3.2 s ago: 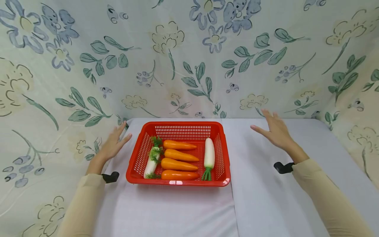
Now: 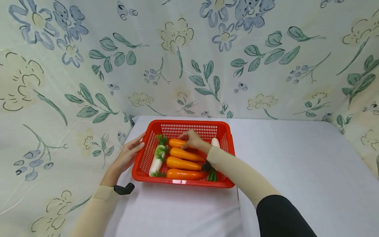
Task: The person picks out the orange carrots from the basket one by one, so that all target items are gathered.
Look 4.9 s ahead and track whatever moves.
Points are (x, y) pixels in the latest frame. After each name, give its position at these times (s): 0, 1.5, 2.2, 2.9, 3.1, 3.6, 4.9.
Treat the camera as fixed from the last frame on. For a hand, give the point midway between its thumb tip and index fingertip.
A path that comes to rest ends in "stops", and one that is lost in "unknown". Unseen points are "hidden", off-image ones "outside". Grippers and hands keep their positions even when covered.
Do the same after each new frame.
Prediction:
orange carrot with green top: (184, 144) (214, 123) (247, 123) (260, 134) (261, 137) (261, 142) (261, 141)
right hand: (182, 144) (212, 122) (245, 123) (258, 134) (259, 137) (259, 141) (256, 123)

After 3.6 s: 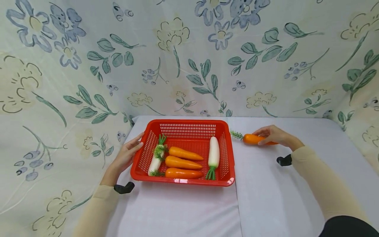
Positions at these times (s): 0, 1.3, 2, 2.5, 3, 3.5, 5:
orange carrot with green top: (185, 153) (185, 153) (185, 153) (185, 153) (185, 153) (185, 153) (189, 145)
right hand: (258, 139) (254, 122) (217, 111) (194, 124) (182, 138) (179, 147) (185, 143)

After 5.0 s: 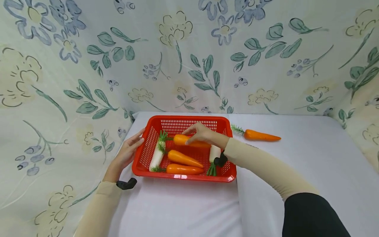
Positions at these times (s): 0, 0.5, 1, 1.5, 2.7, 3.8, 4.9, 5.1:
orange carrot with green top: (190, 142) (195, 135) (203, 129) (234, 124) (270, 148) (272, 156) stops
right hand: (186, 139) (191, 133) (198, 127) (229, 120) (264, 145) (263, 148) (219, 110) (205, 116)

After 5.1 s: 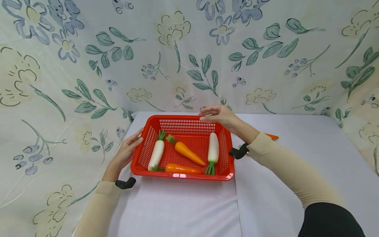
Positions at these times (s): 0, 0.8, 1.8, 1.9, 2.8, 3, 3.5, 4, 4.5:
orange carrot with green top: (188, 153) (188, 153) (188, 155) (188, 153) (191, 137) (197, 135) (216, 135) (244, 142) (264, 152)
right hand: (204, 116) (182, 140) (181, 150) (181, 149) (182, 133) (188, 131) (207, 130) (234, 139) (254, 149)

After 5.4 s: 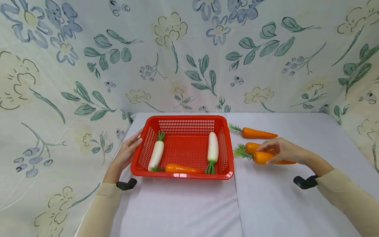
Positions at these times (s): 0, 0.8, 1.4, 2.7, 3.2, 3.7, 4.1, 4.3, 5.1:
orange carrot with green top: (272, 159) (266, 163) (264, 164) (259, 162) stops
right hand: (264, 158) (258, 164) (257, 164) (219, 129) (194, 135) (177, 144) (174, 157) (175, 160) (176, 167)

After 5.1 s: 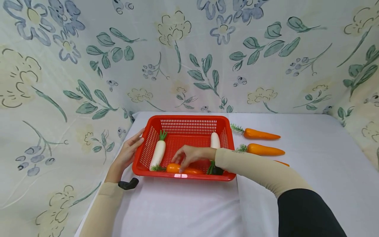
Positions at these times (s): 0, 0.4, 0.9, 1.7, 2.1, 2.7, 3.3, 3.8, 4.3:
orange carrot with green top: (184, 170) (184, 170) (183, 163) (201, 147) (216, 146) (244, 154) (267, 170) (272, 176) (268, 179)
right hand: (178, 167) (178, 168) (178, 162) (195, 146) (210, 144) (240, 153) (263, 169) (266, 174) (265, 178)

